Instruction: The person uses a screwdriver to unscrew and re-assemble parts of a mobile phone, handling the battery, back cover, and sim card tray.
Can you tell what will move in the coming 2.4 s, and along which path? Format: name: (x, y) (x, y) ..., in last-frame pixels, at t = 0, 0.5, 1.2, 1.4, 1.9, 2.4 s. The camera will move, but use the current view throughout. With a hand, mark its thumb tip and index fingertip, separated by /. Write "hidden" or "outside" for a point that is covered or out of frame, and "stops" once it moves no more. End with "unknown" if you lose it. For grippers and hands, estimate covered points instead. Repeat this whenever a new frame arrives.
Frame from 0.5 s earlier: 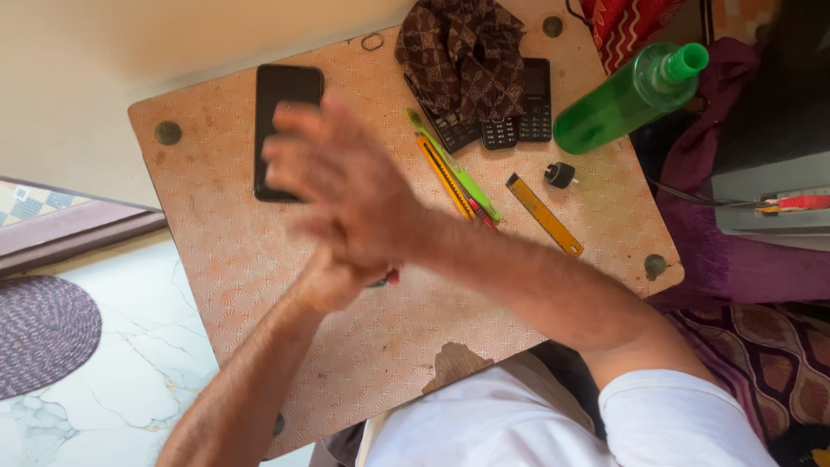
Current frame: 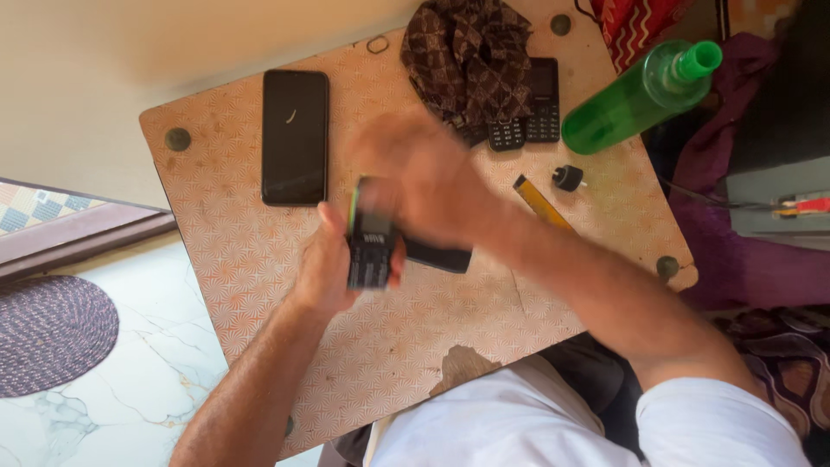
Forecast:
green and black keypad phone: (372, 235) (361, 235) (331, 196) (322, 202) (365, 222) (366, 220)
black phone back cover: (437, 256) (437, 256) (425, 219) (427, 219) (457, 193) (446, 188)
left hand: (317, 203)/(397, 211) (281, 207)/(385, 193) (364, 190)/(346, 151) (316, 186)/(351, 160) (305, 189)/(388, 170) (300, 191)/(391, 179)
right hand: (363, 208)/(370, 171) (522, 164)/(491, 197) (444, 243)/(440, 209) (446, 244)/(437, 188) (486, 165)/(425, 168) (475, 171)/(423, 154)

